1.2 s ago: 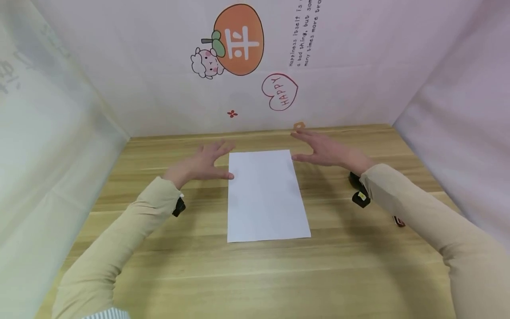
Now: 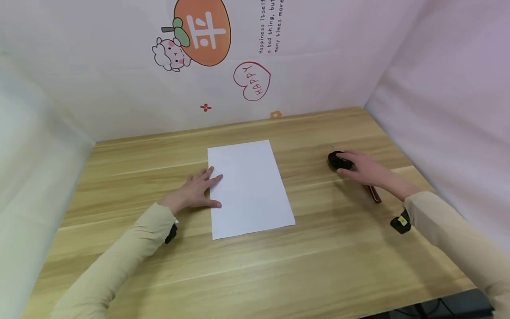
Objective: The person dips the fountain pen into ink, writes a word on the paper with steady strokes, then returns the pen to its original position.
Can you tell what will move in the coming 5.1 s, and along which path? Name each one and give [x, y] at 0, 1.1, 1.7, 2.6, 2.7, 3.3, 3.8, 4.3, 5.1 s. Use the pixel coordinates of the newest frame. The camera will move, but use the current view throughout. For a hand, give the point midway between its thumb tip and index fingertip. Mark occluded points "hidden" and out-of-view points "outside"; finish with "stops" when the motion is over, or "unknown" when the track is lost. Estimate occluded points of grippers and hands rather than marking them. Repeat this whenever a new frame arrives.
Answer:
dark red fountain pen: [373, 191] [373, 191] [365, 175] [362, 168] [363, 166] [374, 151] [359, 148] [353, 147] [348, 143]
right hand: [343, 163] [362, 176] [367, 172] [365, 166] [364, 164] [372, 149] [356, 150] [353, 151] [349, 147]

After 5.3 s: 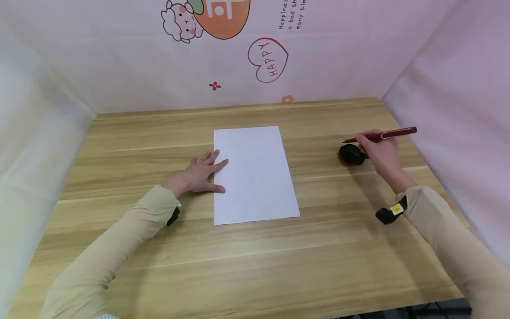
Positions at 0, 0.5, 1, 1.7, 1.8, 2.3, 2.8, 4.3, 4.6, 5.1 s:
dark red fountain pen: [381, 136] [298, 120] [248, 124] [239, 130] [240, 130] [244, 129] [248, 129] [262, 129] [266, 129] [270, 129]
right hand: [359, 135] [285, 123] [239, 129] [232, 135] [233, 135] [236, 135] [240, 134] [254, 133] [257, 134] [261, 133]

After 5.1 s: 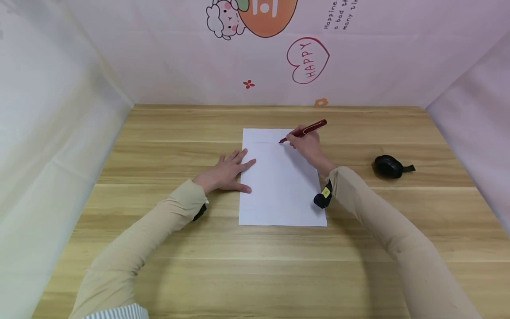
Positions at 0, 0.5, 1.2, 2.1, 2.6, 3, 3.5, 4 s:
dark red fountain pen: [304, 132] [307, 131] [315, 132] [319, 132] [319, 133] [324, 133] [330, 134] [335, 134]
right hand: [294, 136] [297, 136] [305, 136] [309, 136] [309, 136] [313, 136] [318, 136] [323, 136]

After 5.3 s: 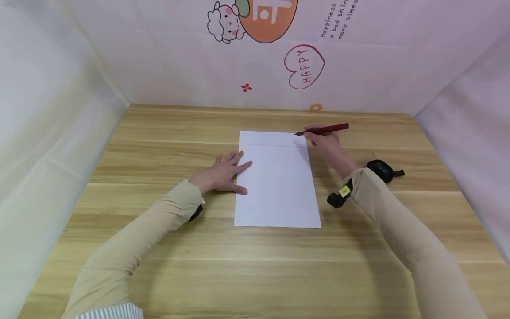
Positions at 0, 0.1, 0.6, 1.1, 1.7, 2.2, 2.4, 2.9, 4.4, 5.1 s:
dark red fountain pen: [323, 130] [315, 129] [297, 127] [294, 128] [294, 129] [296, 132] [296, 133] [297, 135] [298, 145] [297, 149]
right hand: [310, 131] [302, 130] [288, 129] [286, 130] [286, 131] [287, 134] [287, 135] [287, 138] [287, 147] [286, 152]

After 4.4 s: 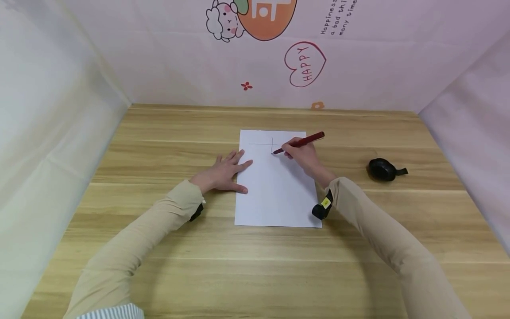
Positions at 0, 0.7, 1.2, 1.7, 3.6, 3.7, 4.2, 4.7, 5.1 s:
dark red fountain pen: [299, 144] [298, 148] [297, 152] [297, 155] [289, 169] [289, 170] [287, 173] [287, 176] [285, 179]
right hand: [288, 146] [287, 151] [285, 155] [284, 158] [276, 173] [276, 174] [273, 177] [273, 181] [271, 183]

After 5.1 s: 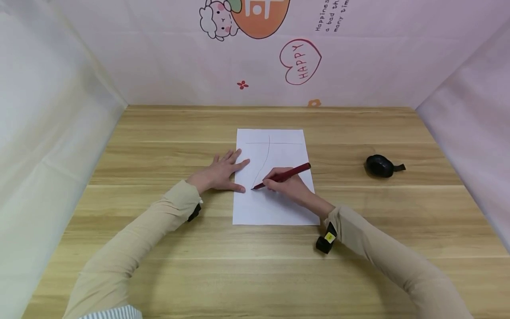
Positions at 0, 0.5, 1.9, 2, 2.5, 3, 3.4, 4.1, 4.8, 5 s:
dark red fountain pen: [282, 177] [298, 130] [296, 138] [296, 138] [300, 141] [304, 145] [307, 149] [312, 154] [317, 160] [319, 161]
right hand: [268, 182] [286, 133] [285, 139] [285, 140] [288, 143] [292, 147] [295, 150] [299, 156] [303, 162] [304, 163]

